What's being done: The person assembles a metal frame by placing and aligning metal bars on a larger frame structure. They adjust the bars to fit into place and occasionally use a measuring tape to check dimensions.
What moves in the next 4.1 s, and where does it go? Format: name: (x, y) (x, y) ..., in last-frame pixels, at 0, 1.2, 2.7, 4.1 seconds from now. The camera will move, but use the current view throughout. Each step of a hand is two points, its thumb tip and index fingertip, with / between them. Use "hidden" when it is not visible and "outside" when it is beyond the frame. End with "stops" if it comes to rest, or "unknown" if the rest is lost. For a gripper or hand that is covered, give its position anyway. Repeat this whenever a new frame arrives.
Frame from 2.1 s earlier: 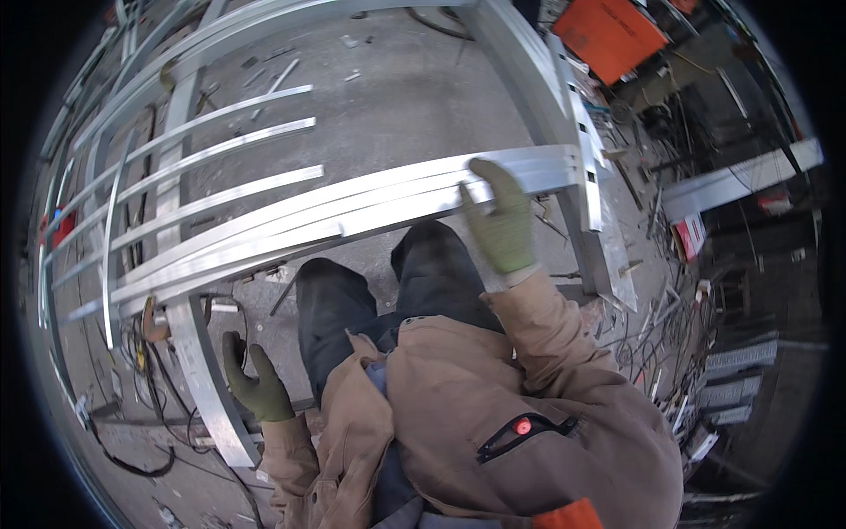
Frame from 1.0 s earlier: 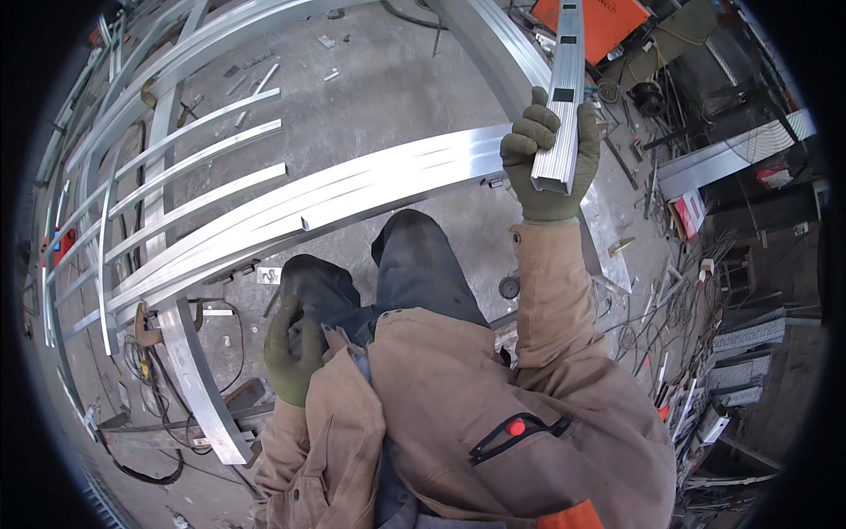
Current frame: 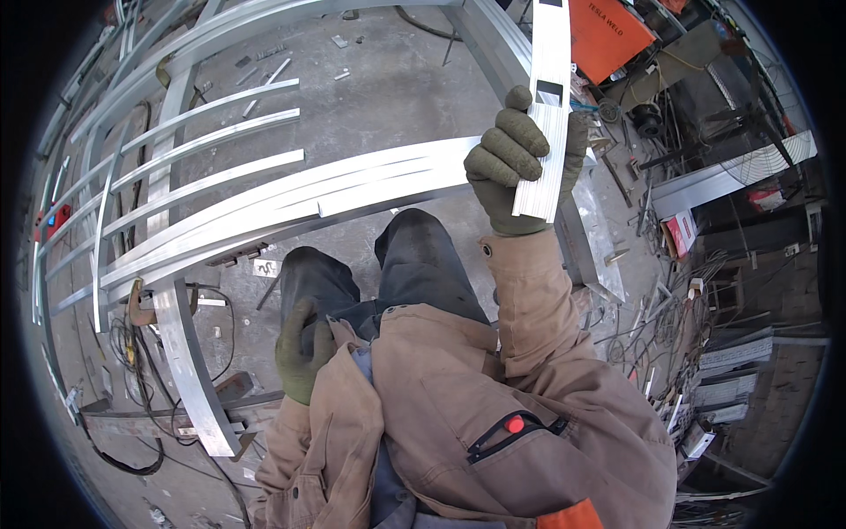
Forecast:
aluminum rail with square holes: (551, 60) (371, 35) (361, 61) (357, 66)
left hand: (319, 328)/(307, 303) (336, 282)/(323, 260) stops
right hand: (585, 121)/(525, 92) (387, 98)/(392, 99) (378, 98)/(383, 98) (379, 94)/(384, 96)

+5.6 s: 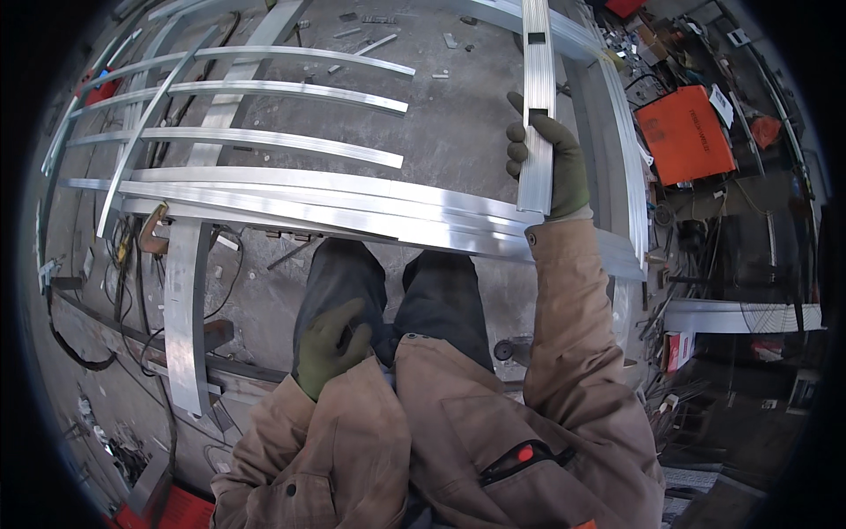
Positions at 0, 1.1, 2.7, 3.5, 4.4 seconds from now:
aluminum rail with square holes: (537, 66) (403, 96) (262, 250) (623, 191) (639, 214)
left hand: (362, 330)/(357, 303) (367, 324)/(362, 282) (351, 303)/(354, 264) (360, 340)/(365, 312) (351, 357)/(337, 330)
right hand: (540, 119)/(511, 99) (462, 195)/(349, 186) (432, 369)/(440, 324) (602, 269)/(610, 281) (491, 210)/(507, 185)

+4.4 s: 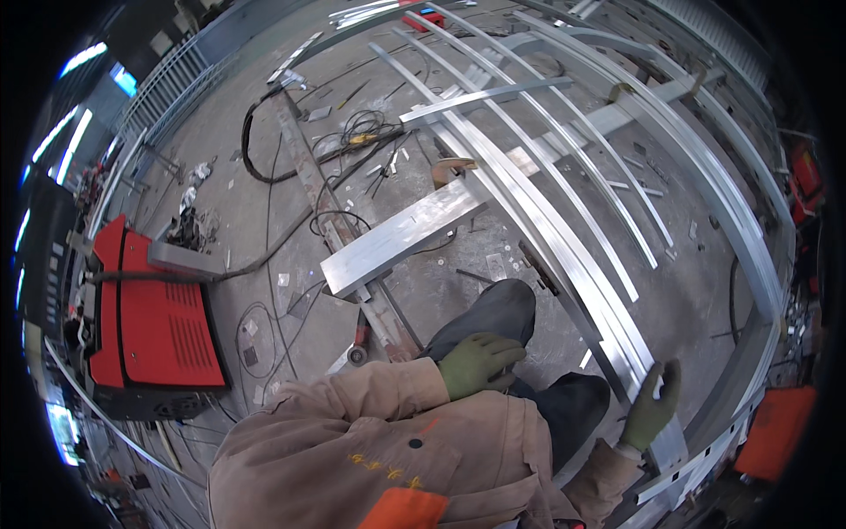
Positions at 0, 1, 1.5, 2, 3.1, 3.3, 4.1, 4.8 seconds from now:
aluminum cross rail: (482, 95) (488, 98) (491, 91) (513, 114) (527, 215) (524, 219) (521, 219) (520, 203)
thin aluminum bar: (492, 185) (456, 140) (467, 134) (434, 162) (454, 278) (458, 283) (498, 333) (558, 401)
thin aluminum bar: (535, 152) (509, 136) (523, 129) (512, 135) (515, 239) (521, 247) (510, 238) (552, 286)
thin aluminum bar: (562, 132) (539, 117) (558, 111) (548, 93) (563, 202) (555, 202) (546, 195) (584, 236)
thin aluminum bar: (582, 116) (556, 95) (578, 94) (566, 58) (590, 166) (579, 166) (571, 161) (611, 193)
left hand: (507, 376)/(522, 353) (421, 140)/(412, 128) (434, 133)/(422, 136) (445, 202)/(427, 204) (449, 315)/(447, 309) (453, 314)/(448, 313) (453, 312)/(448, 305) (438, 303)/(438, 296)
right hand: (657, 369)/(674, 363) (543, 269)/(561, 247) (578, 266)/(592, 245) (566, 308)/(586, 288) (492, 343)/(508, 328) (493, 339)/(514, 329) (592, 435)/(603, 429) (607, 445)/(608, 439)

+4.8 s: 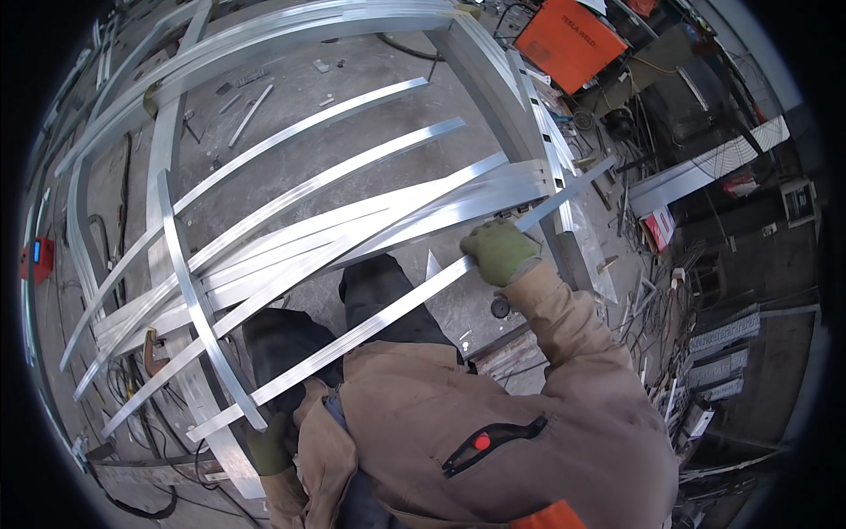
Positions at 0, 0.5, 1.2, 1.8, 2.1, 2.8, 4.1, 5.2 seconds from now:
aluminum cross rail: (192, 302) (211, 308) (220, 312) (221, 316) (221, 322) (202, 314) (203, 293) (192, 249)
thin aluminum bar: (410, 302) (406, 338) (465, 296) (454, 302) (460, 281) (420, 325) (355, 272) (355, 272)
thin aluminum bar: (284, 282) (279, 297) (259, 312) (266, 309) (271, 306) (300, 282) (241, 325) (266, 306)
thin aluminum bar: (245, 227) (233, 241) (214, 258) (223, 251) (231, 249) (257, 226) (205, 268) (211, 223)
thin aluminum bar: (211, 180) (199, 194) (185, 216) (196, 207) (207, 205) (222, 193) (179, 223) (174, 157)
aluminum channel strip: hidden hidden hidden hidden hidden hidden (284, 441) (305, 450)
left hand: (282, 415)/(275, 412) (296, 422)/(288, 414) (298, 422)/(293, 420) (299, 422)/(294, 419) (295, 423)/(292, 421) (281, 434)/(274, 422) (267, 385)/(270, 380) (275, 374)/(266, 367)
right hand: (477, 258)/(471, 253) (558, 242)/(546, 238) (586, 225)/(579, 223) (592, 214)/(589, 213) (609, 224)/(603, 222) (487, 298)/(481, 295) (296, 312)/(300, 289) (442, 245)/(425, 217)

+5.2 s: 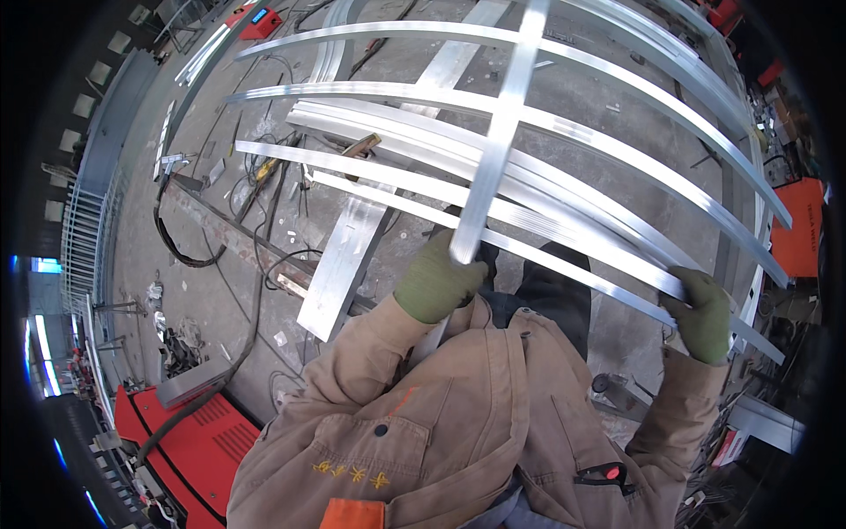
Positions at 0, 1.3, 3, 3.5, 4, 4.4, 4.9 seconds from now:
aluminum cross rail: (506, 119) (462, 113) (344, 88) (354, 79) (385, 83) (432, 102) (462, 139)
thin aluminum bar: (509, 214) (596, 309) (511, 319) (542, 306) (558, 293) (500, 250) (500, 250)
thin aluminum bar: (542, 119) (571, 175) (511, 62) (527, 43) (578, 105) (545, 137) (490, 144)
thin aluminum bar: (555, 48) (599, 92) (655, 37) outside (570, 31) (561, 51) (516, 69)
aluminum channel strip: (430, 341) (381, 346) (315, 287) (316, 285) (342, 291) (367, 322) (382, 364)
left hand: (478, 267)/(472, 255) (421, 280)/(416, 265) (348, 214)/(344, 196) (342, 223)/(341, 212) (366, 242)/(361, 220) (403, 267)/(398, 251) (429, 294)/(419, 264)
right hand: (666, 302)/(675, 273) (674, 353)/(677, 345) (649, 387)/(650, 379) (574, 320)/(575, 309) (571, 308)/(577, 291) (586, 280)/(609, 263) (533, 173)/(556, 144)

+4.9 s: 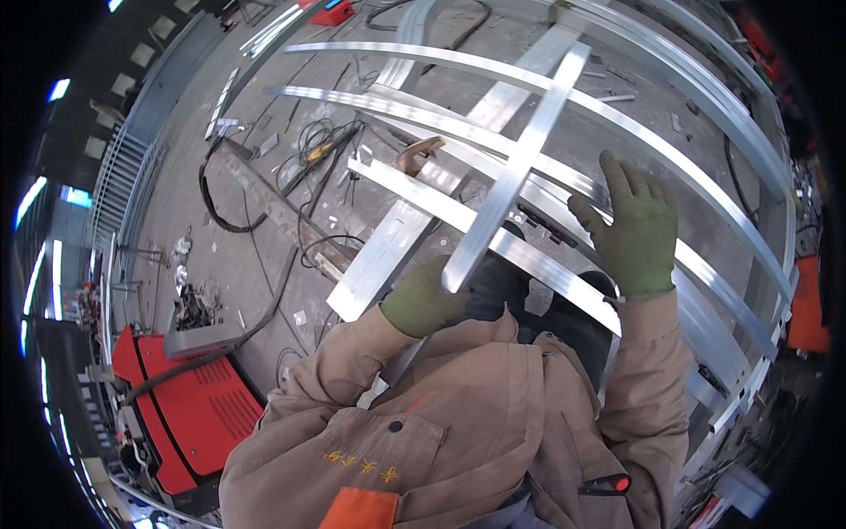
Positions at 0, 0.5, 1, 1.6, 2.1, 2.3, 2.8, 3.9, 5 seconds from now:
aluminum cross rail: (524, 156) (557, 177) (510, 157) (454, 137) (450, 135) (446, 138) (451, 139) (338, 104) (404, 115)
thin aluminum bar: (549, 165) (518, 149) (556, 180) (582, 198) (591, 211) (596, 210) (623, 230) (612, 321) (598, 301)
thin aluminum bar: (582, 99) (577, 99) (558, 94) (531, 83) (541, 85) (536, 88) (537, 90) (498, 29) (547, 98)
aluminum channel strip: (407, 354) hidden hidden (378, 285) (375, 287) (370, 285) (380, 284) (308, 275) (341, 291)
left hand: (467, 296)/(462, 266) (480, 309)/(478, 279) (453, 289)/(450, 260) (400, 268)/(397, 252) (399, 267)/(395, 249) (394, 272)/(394, 256) (398, 265)/(398, 249) (327, 235)/(329, 226) (370, 259)/(367, 241)
right hand: (584, 198)/(609, 175) (614, 242)/(638, 241) (693, 318)/(712, 307) (742, 376)/(753, 361) (722, 352)/(734, 333) (743, 355)/(752, 338) (765, 373)/(771, 359) (605, 345)/(628, 339) (615, 303)/(634, 290)

